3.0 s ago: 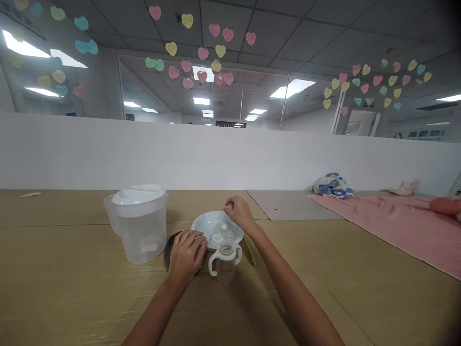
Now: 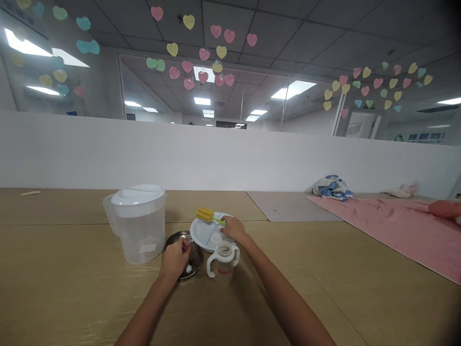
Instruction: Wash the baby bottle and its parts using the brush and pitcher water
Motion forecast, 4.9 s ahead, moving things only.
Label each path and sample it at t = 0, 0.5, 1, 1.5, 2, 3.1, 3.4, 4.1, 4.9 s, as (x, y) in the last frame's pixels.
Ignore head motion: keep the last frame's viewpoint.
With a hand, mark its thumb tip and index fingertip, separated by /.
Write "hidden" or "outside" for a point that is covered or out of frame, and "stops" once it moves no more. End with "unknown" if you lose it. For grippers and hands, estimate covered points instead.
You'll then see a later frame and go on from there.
yellow sponge brush with green handle: (212, 218) (213, 217) (212, 219) (213, 219) (213, 213) (217, 211) (214, 217) (201, 197) (201, 212)
clear silicone nipple: hidden hidden hidden hidden hidden (224, 228) (225, 232) (208, 230) (184, 226)
left hand: (188, 245)/(188, 249) (189, 248)/(189, 255) (190, 246)/(192, 251) (188, 246)/(190, 248) (189, 245)/(189, 248) (188, 239)/(183, 249) (189, 237)/(189, 237) (199, 239)/(198, 228) (178, 229)/(177, 228)
right hand: (222, 230)/(221, 222) (224, 231)/(225, 223) (224, 230)/(225, 224) (225, 230)/(225, 225) (223, 225)/(224, 223) (228, 223)/(229, 221) (226, 230)/(228, 226) (217, 219)/(216, 218) (216, 219)/(218, 219)

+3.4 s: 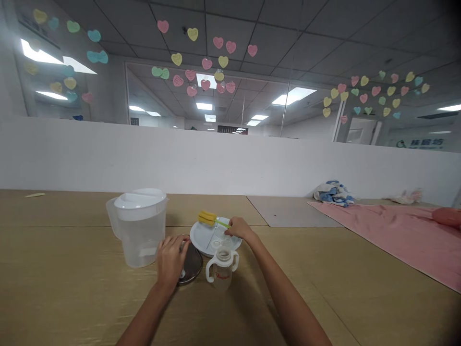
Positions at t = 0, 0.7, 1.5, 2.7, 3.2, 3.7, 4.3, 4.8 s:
yellow sponge brush with green handle: (215, 221) (201, 201) (202, 216) (211, 222) (188, 208) (200, 203) (193, 238) (212, 215)
clear bottle cap: (224, 239) (224, 239) (224, 239) (223, 237) (190, 224) (181, 228) (177, 242) (179, 238)
clear silicone nipple: (225, 236) (208, 234) (184, 230) (183, 241) hidden hidden hidden hidden
left hand: (189, 241)/(189, 241) (199, 243)/(199, 232) (179, 233)/(177, 232) (182, 244)/(187, 239) (195, 241)/(186, 223) (180, 237)/(170, 222) (168, 243)/(176, 234) (178, 238)/(173, 229)
right hand: (226, 234)/(229, 231) (217, 223)/(216, 222) (216, 223)/(218, 223) (220, 233)/(221, 224) (196, 224)/(202, 220) (211, 212)/(211, 220) (209, 242)/(212, 243) (224, 220)/(226, 219)

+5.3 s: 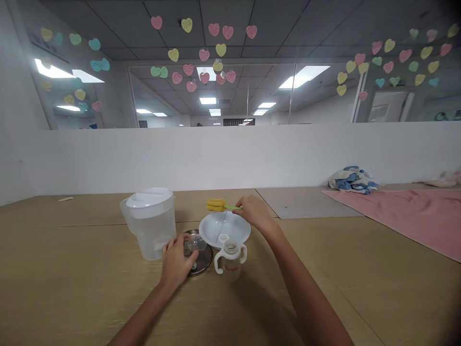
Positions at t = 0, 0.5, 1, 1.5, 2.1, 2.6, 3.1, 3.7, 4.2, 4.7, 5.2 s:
yellow sponge brush with green handle: (224, 207) (223, 207) (224, 208) (217, 219) (221, 211) (222, 211) (212, 217) (210, 223) (221, 195) (221, 193) (210, 196)
clear bottle cap: (191, 241) (200, 252) stops
white bottle collar ring: (223, 237) (223, 237) (221, 238) (196, 228) (188, 258) stops
thin wire straw brush: (222, 226) (222, 226) (222, 226) (222, 226) (222, 226) (222, 226) (222, 226) hidden hidden (216, 225) (206, 231)
left hand: (192, 250)/(191, 240) (200, 251)/(199, 243) (223, 238)/(222, 240) (198, 232)/(200, 230) (188, 258)/(187, 261) (187, 258)/(185, 262) (188, 251)/(189, 254) (188, 251)/(188, 256) (188, 251)/(189, 254) (189, 250)/(192, 251) (197, 249)/(200, 241)
right hand: (234, 211)/(238, 210) (234, 212)/(237, 209) (235, 213)/(237, 211) (232, 221)/(236, 224) (232, 215)/(236, 219) (233, 215)/(238, 218) (220, 223)/(220, 229) (219, 234)/(221, 238) (222, 216)/(221, 209) (215, 212)/(216, 211) (207, 221)/(206, 219)

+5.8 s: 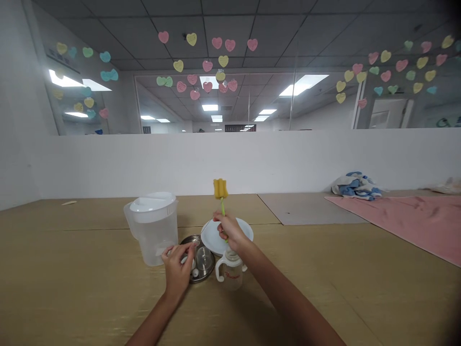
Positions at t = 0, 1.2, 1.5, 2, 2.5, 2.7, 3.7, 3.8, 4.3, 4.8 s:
yellow sponge brush with green handle: (222, 198) (218, 206) (216, 198) (247, 187) (245, 191) (244, 181) (225, 235) (221, 231) (222, 229) (226, 230)
baby bottle with white handles: (233, 270) (233, 270) (233, 270) (233, 270) (233, 266) (235, 270) (204, 241) (201, 237) stops
left hand: (194, 248)/(197, 247) (184, 245)/(188, 241) (191, 249)/(195, 247) (197, 253)/(198, 245) (234, 275)/(227, 247) (236, 278)/(229, 254) (201, 245)/(210, 235) (199, 245)/(209, 233) (197, 241)/(210, 232) (199, 241)/(211, 233)
right hand: (215, 216)/(215, 216) (226, 217)/(228, 223) (222, 211)/(222, 217) (239, 200)/(239, 203) (246, 203)/(247, 204) (247, 193)/(245, 196) (232, 232)/(240, 236) (226, 231)/(231, 233) (233, 230)/(242, 234) (238, 231)/(247, 234)

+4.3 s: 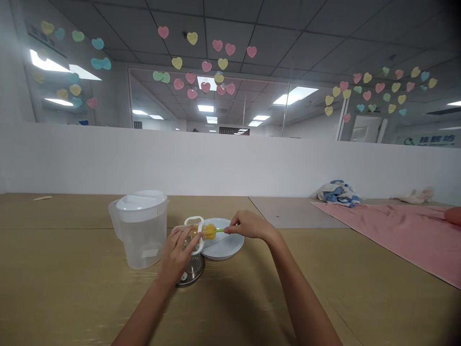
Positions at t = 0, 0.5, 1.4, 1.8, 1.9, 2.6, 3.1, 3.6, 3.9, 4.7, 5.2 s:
yellow sponge brush with green handle: (215, 231) (214, 232) (245, 213) (245, 228) (245, 231) (247, 255) (250, 258) stops
baby bottle with white handles: (189, 236) (191, 238) (193, 239) (210, 259) (217, 263) (223, 268) stops
clear straw with white weight ball: (181, 262) (181, 262) (181, 262) (181, 262) (181, 262) (181, 262) (181, 262) (182, 269) (179, 268) (173, 235) (199, 238)
thin wire straw brush: (220, 246) (220, 246) (220, 246) (220, 246) (220, 246) (220, 246) (222, 237) (223, 236) (220, 231) (206, 233) (217, 218)
left hand: (187, 242)/(202, 233) (189, 242)/(203, 234) (194, 243)/(190, 229) (213, 264)/(202, 242) (218, 270)/(209, 247) (226, 276)/(219, 258) (184, 242)/(186, 244) (186, 251)/(184, 253) (185, 247)/(186, 248) (184, 237)/(185, 224) (203, 249)/(208, 235)
right hand: (225, 232)/(234, 236) (230, 233)/(239, 236) (259, 219)/(253, 210) (254, 238)/(251, 232) (255, 245)/(250, 239) (245, 243)/(243, 245) (242, 231)/(236, 226) (236, 217)/(233, 217) (229, 210)/(226, 205) (215, 218)/(213, 224) (239, 194)/(232, 201)

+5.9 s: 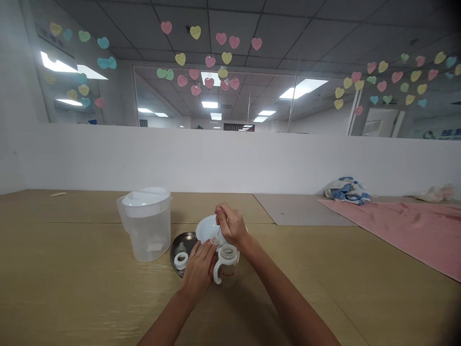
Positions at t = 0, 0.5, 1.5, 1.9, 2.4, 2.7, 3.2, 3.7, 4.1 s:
right hand: (219, 210)/(215, 217) (215, 212)/(212, 218) (221, 205)/(217, 209) (223, 203)/(218, 208) (220, 207)/(216, 211) (219, 207)/(214, 211) (210, 211)/(210, 219) (213, 219)/(213, 230) (212, 222)/(215, 234)

